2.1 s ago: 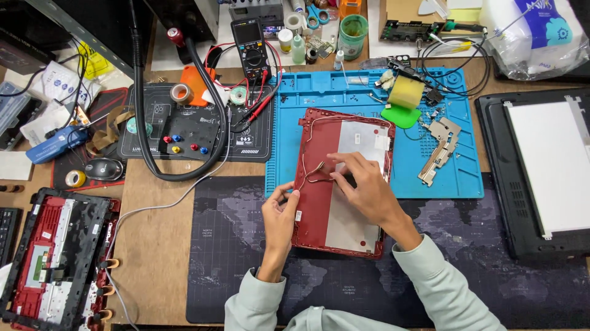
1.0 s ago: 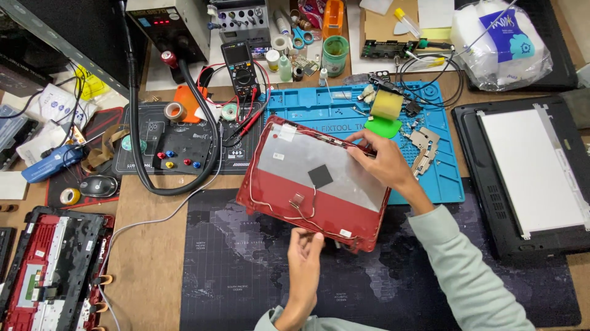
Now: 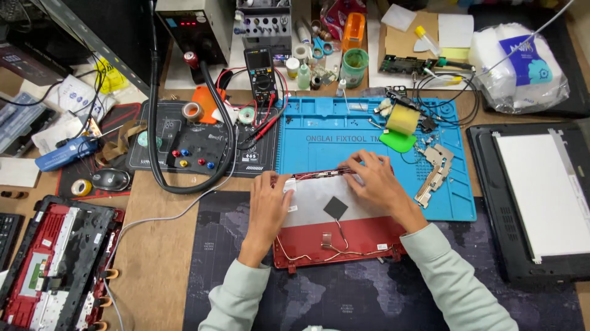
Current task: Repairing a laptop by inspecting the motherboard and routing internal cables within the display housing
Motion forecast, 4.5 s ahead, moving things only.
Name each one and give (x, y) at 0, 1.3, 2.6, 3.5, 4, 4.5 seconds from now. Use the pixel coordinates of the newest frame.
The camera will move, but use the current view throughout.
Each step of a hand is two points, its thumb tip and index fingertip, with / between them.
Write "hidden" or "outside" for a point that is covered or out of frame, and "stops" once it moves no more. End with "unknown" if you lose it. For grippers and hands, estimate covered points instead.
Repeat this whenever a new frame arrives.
left hand: (291, 192)/(290, 177) (295, 179)/(295, 179) (290, 178)/(291, 177) (298, 183)/(298, 182) (295, 176)/(294, 176) (288, 183)/(290, 182)
right hand: (346, 178)/(343, 168) (315, 187)/(305, 174) (315, 185)/(311, 171) (316, 185)/(309, 176) (316, 187)/(307, 174) (317, 188)/(302, 175)

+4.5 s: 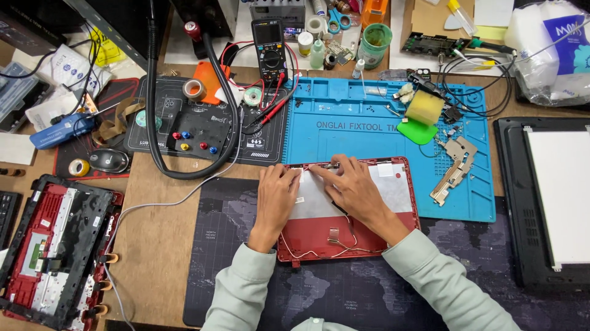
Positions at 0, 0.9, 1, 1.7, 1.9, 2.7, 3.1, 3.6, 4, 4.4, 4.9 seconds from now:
red laptop display back cover with attached wires: (346, 211) (346, 209) (345, 209) (330, 228) (314, 236) (318, 246) stops
left hand: (298, 175)/(300, 174) (284, 181)/(273, 169) (285, 184)/(272, 177) (304, 161)/(300, 155) (322, 162)/(321, 157) (322, 173)/(322, 172) (327, 181)/(332, 172) (332, 175)/(338, 171) (331, 173)/(338, 171) (328, 175)/(333, 170) (330, 182)/(341, 168)
right hand: (328, 182)/(313, 167) (325, 178)/(315, 161) (323, 177)/(320, 159) (339, 185)/(352, 180) (345, 202)/(356, 202) (367, 172)/(369, 178) (365, 173)/(363, 172) (362, 174)/(360, 173) (363, 179)/(357, 174) (360, 183)/(351, 176) (362, 203)/(351, 198)

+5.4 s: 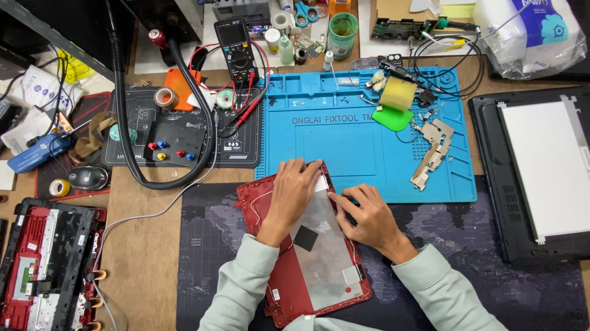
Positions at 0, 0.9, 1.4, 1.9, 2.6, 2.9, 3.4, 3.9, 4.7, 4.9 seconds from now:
left hand: (320, 171)/(320, 164) (318, 171)/(313, 173) (321, 169)/(316, 171) (321, 166)/(315, 169) (315, 170)/(320, 168) (313, 168)/(318, 165) (307, 168)/(312, 163) (304, 175)/(305, 172) (309, 169)/(308, 171) (309, 168)/(307, 169)
right hand: (342, 205)/(331, 199) (332, 194)/(325, 185) (328, 193)/(324, 183) (327, 193)/(324, 183) (330, 192)/(324, 184) (331, 192)/(325, 184) (321, 182)/(323, 168) (321, 180)/(321, 168) stops

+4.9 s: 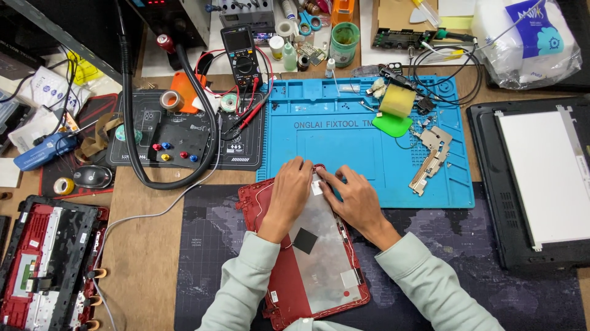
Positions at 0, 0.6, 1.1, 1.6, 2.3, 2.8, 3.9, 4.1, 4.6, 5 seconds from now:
left hand: (310, 171)/(308, 172) (303, 170)/(301, 171) (303, 175)/(302, 177) (301, 173)/(301, 174) (303, 178)/(301, 179) (305, 177)/(302, 180) (289, 178)/(286, 181) (290, 177)/(287, 181) (290, 176)/(286, 179) (283, 177)/(277, 182)
right hand: (321, 183)/(318, 172) (319, 185)/(315, 171) (320, 186)/(313, 174) (319, 186)/(309, 172) (319, 186)/(308, 173) (319, 187)/(308, 175) (320, 190)/(304, 176) (321, 191)/(306, 177) (318, 193)/(304, 179) (308, 191)/(296, 177)

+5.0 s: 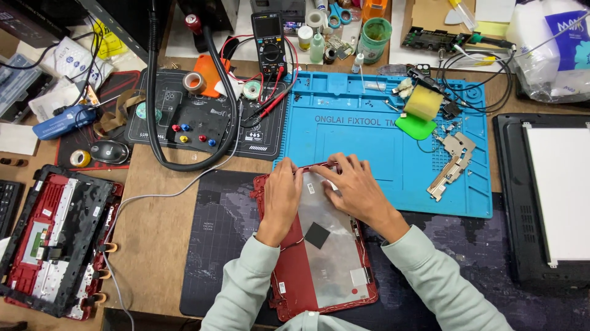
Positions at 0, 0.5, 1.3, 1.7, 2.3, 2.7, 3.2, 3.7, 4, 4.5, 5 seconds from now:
red laptop display back cover with attached wires: (316, 239) (317, 240) (317, 239) (317, 239) (317, 239) (321, 236) (316, 223) (316, 228) stops
left hand: (301, 170)/(294, 173) (300, 177)/(297, 179) (292, 176)/(289, 180) (292, 174)/(290, 176) (275, 186)/(252, 170) (287, 188)/(265, 167) (336, 167)/(340, 141) (350, 172)/(353, 171) (348, 170)/(352, 170) (352, 173)/(353, 170) (354, 174)/(361, 168)
right hand: (325, 185)/(314, 170) (322, 184)/(310, 169) (320, 184)/(305, 174) (318, 188)/(303, 175) (313, 182)/(309, 165) (322, 176)/(324, 162) (362, 189)/(375, 184) (372, 186)/(375, 179) (372, 186)/(374, 181) (378, 186)/(373, 182) (375, 189)/(367, 183)

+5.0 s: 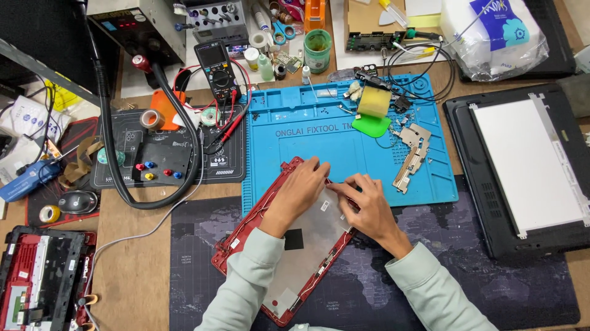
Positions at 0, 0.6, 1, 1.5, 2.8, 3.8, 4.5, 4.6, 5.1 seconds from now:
left hand: (320, 182)/(325, 175) (316, 177)/(311, 177) (315, 177)/(307, 179) (314, 177)/(309, 178) (312, 172)/(307, 175) (295, 184)/(290, 175) (271, 169)/(275, 161) (267, 168)/(274, 159) (306, 175)/(304, 164)
right hand: (340, 193)/(330, 189) (336, 193)/(329, 185) (336, 195)/(327, 184) (336, 197)/(325, 181) (336, 196)/(322, 180) (327, 192)/(320, 180) stops

